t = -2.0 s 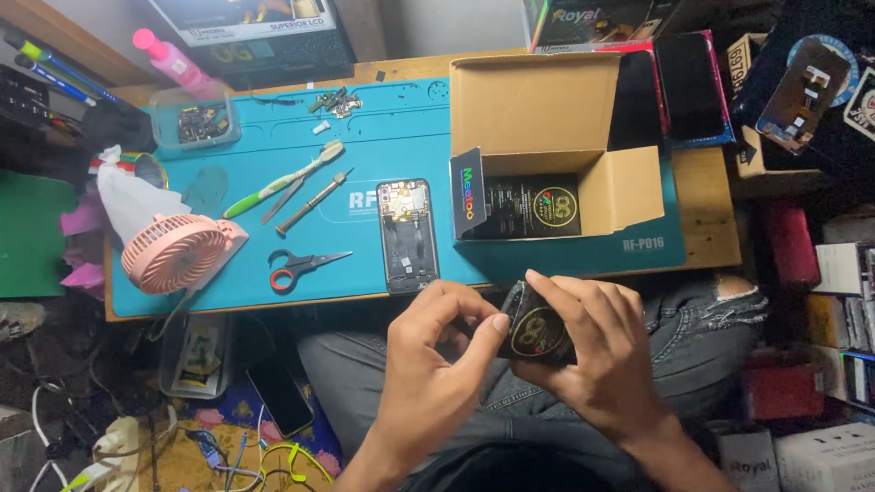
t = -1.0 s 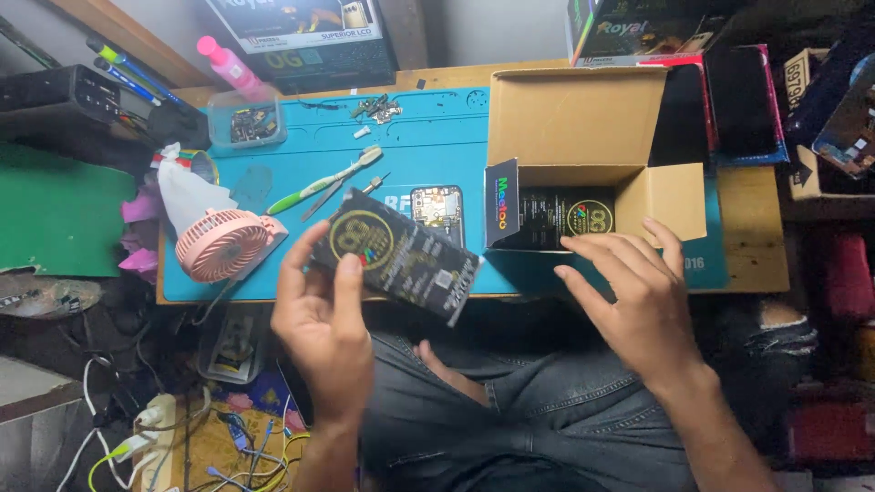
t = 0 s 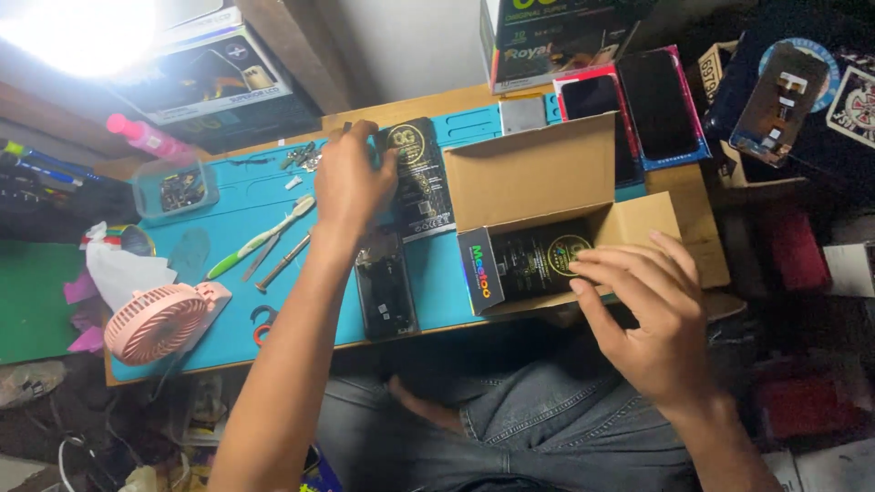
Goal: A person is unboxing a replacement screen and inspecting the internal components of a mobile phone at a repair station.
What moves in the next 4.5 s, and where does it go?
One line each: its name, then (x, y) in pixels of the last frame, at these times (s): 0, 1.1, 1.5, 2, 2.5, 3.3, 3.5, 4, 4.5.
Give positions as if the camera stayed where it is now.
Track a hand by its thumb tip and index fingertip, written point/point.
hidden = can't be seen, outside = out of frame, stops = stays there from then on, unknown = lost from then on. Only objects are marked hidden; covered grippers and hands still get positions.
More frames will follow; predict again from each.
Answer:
black OG pouch: (541, 260) (571, 260) (602, 276) (507, 358) (472, 422) (460, 403) (436, 389) (395, 182) (409, 174)
Meetoo cardboard box: (554, 225) (577, 225) (565, 224) (555, 231) stops
left hand: (391, 144)/(379, 125) (543, 275)/(533, 256) (549, 288)/(569, 252) (506, 384)/(482, 402) (422, 471)/(425, 429) (438, 455)/(415, 406) (396, 412)/(398, 391) (362, 154)/(349, 139) (560, 268)/(570, 263)
right hand: (576, 278)/(572, 273) (604, 300)/(637, 236) (590, 299)/(652, 226) (636, 387)/(687, 291) (425, 471)/(472, 355) (422, 429)/(465, 347) (419, 432)/(471, 331) (590, 351)/(623, 315) (567, 344)/(572, 317)

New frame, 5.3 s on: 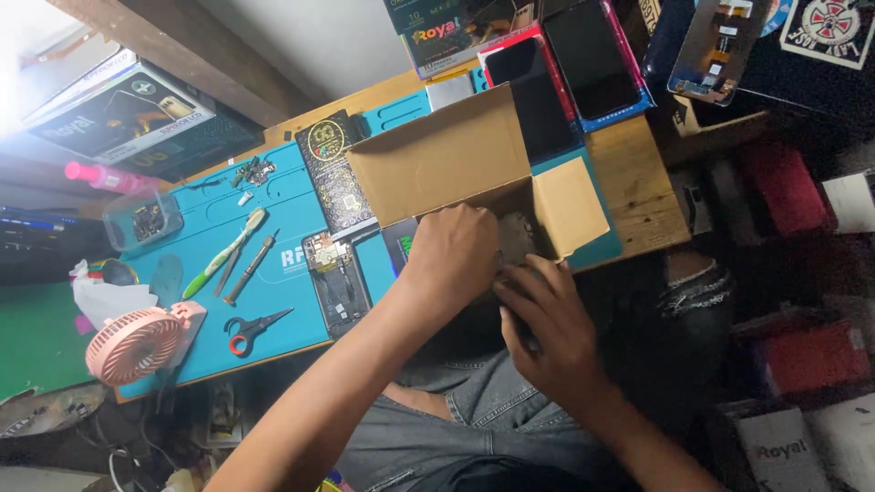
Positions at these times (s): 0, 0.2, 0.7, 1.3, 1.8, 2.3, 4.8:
Meetoo cardboard box: (465, 194) (462, 196) (495, 231) (634, 173) (510, 235) (423, 262) (79, 371)
phone screen frame with flex cables: (510, 239) (509, 238) (438, 217) (416, 268) hidden hidden (441, 253)
left hand: (473, 242)/(473, 248) (466, 240)/(471, 242) (395, 247)/(380, 261) (395, 268)/(395, 256) (380, 307)/(377, 239) (346, 334)/(347, 279) (104, 388)/(66, 388)
right hand: (505, 309)/(494, 287) (504, 307)/(491, 286) (508, 306)/(500, 299) (640, 261)/(650, 274) (552, 312)/(532, 319) (580, 298)/(556, 234) (392, 348)/(412, 295)

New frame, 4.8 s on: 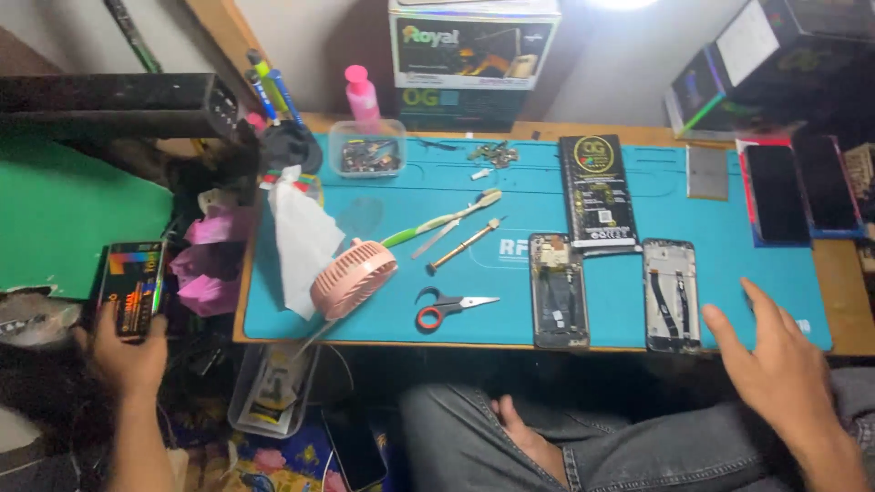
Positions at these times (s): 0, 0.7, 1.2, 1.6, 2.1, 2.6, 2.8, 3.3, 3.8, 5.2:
phone screen frame with flex cables: (671, 294) (671, 294) (671, 294) (690, 281) stops
opened phone with battery and mainboard: (558, 291) (558, 291) (558, 291) (558, 291) (556, 294) (554, 299) (565, 313) (606, 331) (611, 344) (590, 349)
left hand: (156, 320)/(108, 304) (632, 399)/(624, 375) (694, 357)/(693, 318) (719, 335)/(712, 307) (598, 333)/(562, 299) (560, 338)/(531, 307) (561, 348)/(529, 320) (624, 386)/(586, 348) (643, 405)/(645, 389) (579, 358)/(579, 348)
right hand: (571, 376)/(617, 327) (699, 317)/(736, 279) (727, 306)/(730, 284) (728, 289)/(735, 267) (724, 311)/(715, 283) (622, 322)/(595, 290) (615, 327)/(596, 294) (613, 353)/(606, 293) (621, 359)/(608, 298) (620, 357)/(608, 312)

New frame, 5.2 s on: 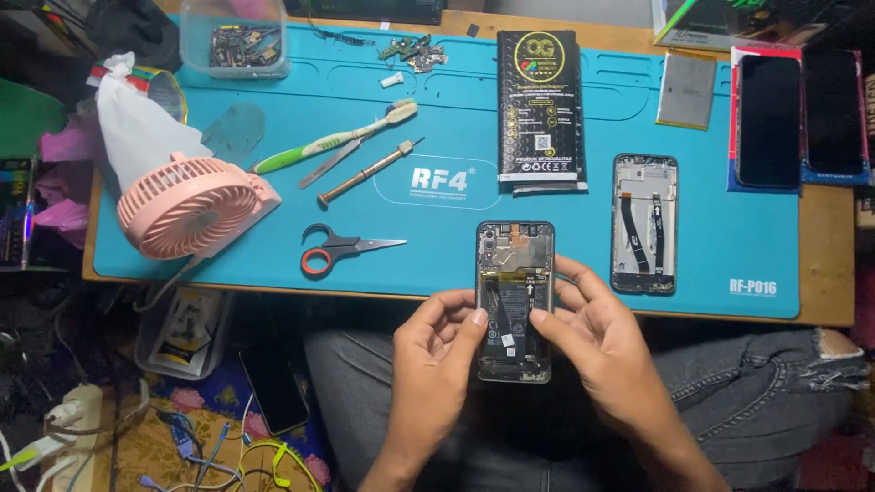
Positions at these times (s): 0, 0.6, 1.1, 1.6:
opened phone with battery and mainboard: (514, 301) (556, 327) (470, 263) (457, 243)
left hand: (485, 312)/(491, 299) (543, 316)/(547, 309) (459, 257)/(464, 250) (444, 232)/(446, 224)
right hand: (535, 313)/(535, 258) (598, 322)/(585, 282) (612, 308)/(612, 257) (724, 246)/(718, 232)

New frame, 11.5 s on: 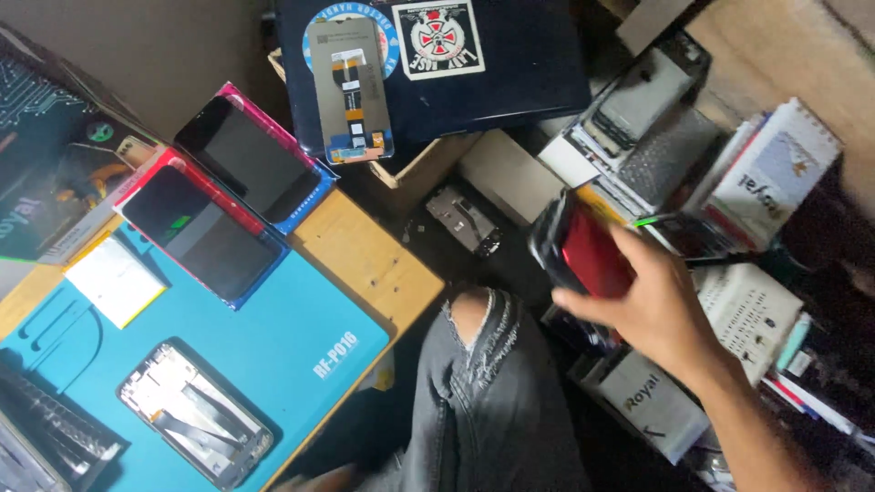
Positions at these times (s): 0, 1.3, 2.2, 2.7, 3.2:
stack of phone parts with red cover: (581, 267) (619, 478) (515, 450) (540, 199) (505, 161)
black Meetoo pouch with yellow lettering: hidden (619, 480) (396, 473) outside outside
left hand: (416, 470)/(403, 453) outside/(603, 421) outside unknown
right hand: (558, 301)/(582, 225) outside/(605, 394) (511, 482)/(520, 405) (530, 236)/(553, 173) (527, 168)/(514, 140)

